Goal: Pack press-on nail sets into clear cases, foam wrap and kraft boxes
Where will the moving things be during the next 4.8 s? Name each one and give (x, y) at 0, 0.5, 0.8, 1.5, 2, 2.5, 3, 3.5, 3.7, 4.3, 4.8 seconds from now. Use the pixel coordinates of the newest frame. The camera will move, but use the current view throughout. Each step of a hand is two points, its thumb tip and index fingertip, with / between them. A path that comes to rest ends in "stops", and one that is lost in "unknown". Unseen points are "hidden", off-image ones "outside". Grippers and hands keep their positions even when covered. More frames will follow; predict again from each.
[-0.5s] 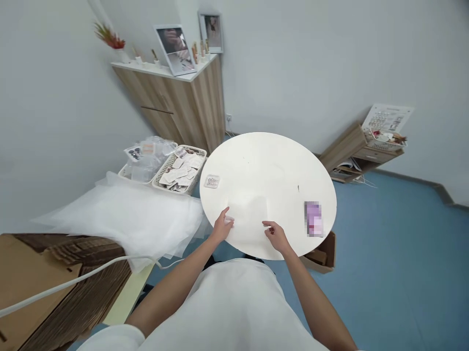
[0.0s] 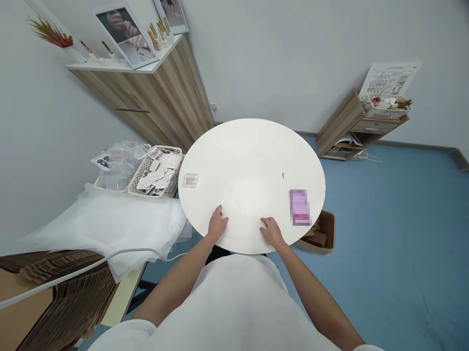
white foam wrap sheet: (243, 211) (245, 208) (243, 216) (238, 206) (251, 215) (254, 216) (256, 211) (251, 208) (248, 210) (238, 207) (239, 203)
clear press-on nail case: (191, 179) (191, 179) (191, 179) (191, 179) (191, 181) (197, 183) (261, 240) (240, 208) (238, 212) (232, 210) (232, 211)
left hand: (227, 219)/(222, 207) (231, 220)/(233, 212) (230, 219)/(231, 214) (226, 213)/(226, 198) (197, 190)/(184, 175) (203, 189)/(190, 176) (259, 255)/(260, 231) (244, 216)/(232, 199) (241, 219)/(230, 201) (236, 218)/(225, 200) (236, 220)/(227, 201)
right hand: (263, 229)/(260, 219) (260, 226)/(258, 218) (260, 224)/(260, 217) (249, 211)/(255, 193) (250, 213)/(258, 202) (253, 212)/(256, 203) (249, 212)/(255, 202) (246, 211)/(253, 195) (243, 202)/(250, 196) (233, 206)/(233, 188) (246, 215)/(250, 202)

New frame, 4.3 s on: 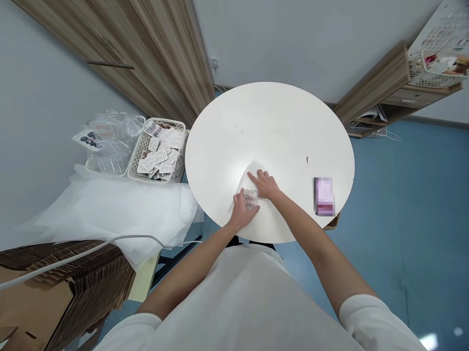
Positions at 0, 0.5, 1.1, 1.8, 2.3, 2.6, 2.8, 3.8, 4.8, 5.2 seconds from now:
left hand: (257, 209)/(243, 189) (255, 209)/(244, 188) (248, 205)/(247, 191) (243, 189)/(249, 180) (245, 224)/(258, 199) (244, 222)/(256, 201) (241, 219)/(253, 210) (239, 199)/(236, 185) (245, 217)/(251, 202) (247, 199)/(245, 201)
right hand: (250, 194)/(250, 173) (265, 204)/(269, 190) (255, 213)/(252, 198) (261, 217)/(260, 207) (259, 213)/(257, 207) (259, 213)/(257, 207) (256, 226)/(255, 213) (259, 199)/(259, 202) (252, 218)/(252, 207) (255, 200)/(256, 203)

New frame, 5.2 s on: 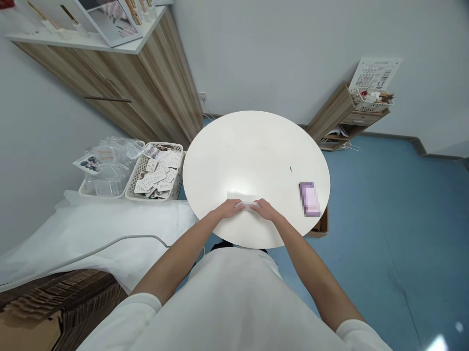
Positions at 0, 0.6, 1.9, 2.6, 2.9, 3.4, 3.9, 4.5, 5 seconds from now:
white foam wrap sheet: (244, 202) (248, 201) (241, 199) (242, 200) (244, 204) (242, 204) (243, 205) (247, 216) (246, 215)
left hand: (244, 207)/(242, 210) (236, 207)/(240, 195) (245, 218)/(246, 202) (236, 201)/(226, 198) (240, 206)/(239, 203) (248, 220)/(250, 206) (241, 219)/(245, 204) (245, 214)/(242, 212) (240, 218)/(238, 212)
right hand: (251, 207)/(252, 210) (261, 203)/(265, 196) (252, 201)/(253, 197) (253, 207)/(251, 199) (250, 211)/(248, 203) (249, 201)/(249, 203) (248, 215)/(242, 202) (255, 212)/(254, 211) (252, 219)/(252, 214)

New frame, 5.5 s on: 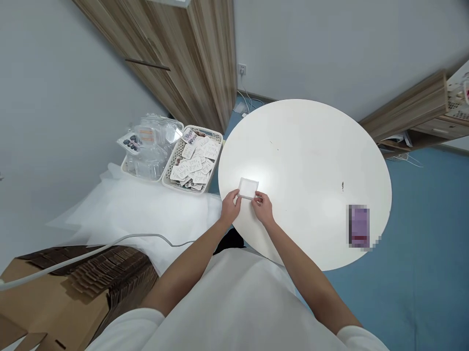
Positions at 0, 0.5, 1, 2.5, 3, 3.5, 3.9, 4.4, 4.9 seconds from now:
white foam wrap sheet: (248, 188) (234, 171) stops
kraft cardboard mailer box: (40, 307) (40, 307) (40, 307) (40, 307) (67, 292) (62, 296) (47, 302) (25, 312) (63, 293)
left hand: (240, 197)/(240, 190) (226, 181)/(223, 171) (226, 183)/(221, 171) (114, 346)/(116, 325) (84, 347)/(77, 333) outside/(74, 341) outside/(73, 349) outside outside
right hand: (254, 201)/(256, 192) (237, 185)/(239, 175) (237, 189)/(242, 176) (165, 291)/(161, 287) (92, 321)/(85, 317) (58, 317)/(60, 305) (42, 344)/(29, 339) outside (50, 346)/(56, 341)

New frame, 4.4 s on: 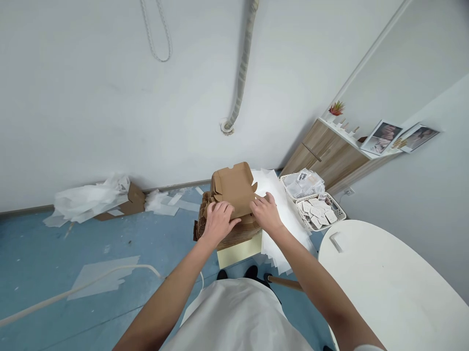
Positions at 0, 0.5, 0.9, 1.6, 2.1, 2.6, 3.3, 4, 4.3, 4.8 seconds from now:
kraft cardboard mailer box: (234, 191) (249, 200) (287, 226) (390, 337) (382, 341) (383, 339) (374, 329) (378, 331) (375, 330) (374, 327)
left hand: (239, 218)/(235, 212) (222, 221)/(218, 217) (270, 224)/(265, 215) (373, 313)/(364, 302) (368, 322)/(358, 315) (359, 317)/(356, 294) (360, 332)/(365, 341) (362, 337)/(397, 328) (363, 340)/(391, 328) (367, 343)/(392, 330)
right hand: (258, 208)/(253, 211) (282, 218)/(273, 218) (315, 254)/(307, 252) outside outside outside outside outside outside outside/(398, 346)

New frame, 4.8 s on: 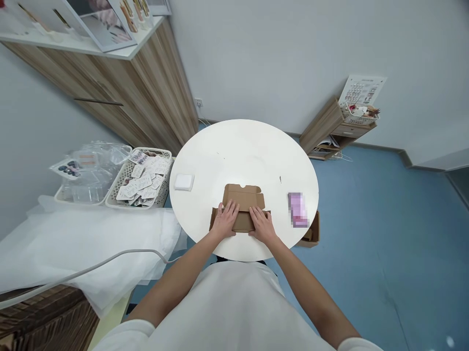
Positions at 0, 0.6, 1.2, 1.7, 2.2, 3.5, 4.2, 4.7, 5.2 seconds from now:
kraft cardboard mailer box: (243, 209) (242, 209) (243, 209) (238, 215) (239, 217) (244, 210) (252, 208) stops
left hand: (237, 233)/(241, 207) (215, 226)/(211, 216) (226, 225)/(223, 218) (222, 227)/(218, 224) (221, 229)/(219, 225) (235, 241)/(231, 208) (247, 239)/(240, 206) (247, 237)/(236, 208) (245, 232)/(235, 220)
right hand: (251, 233)/(250, 209) (250, 233)/(249, 209) (247, 236)/(246, 210) (244, 244)/(243, 215) (242, 249)/(243, 217) (267, 222)/(273, 209) (269, 219)/(267, 212) (270, 221)/(271, 224) (269, 221)/(271, 224)

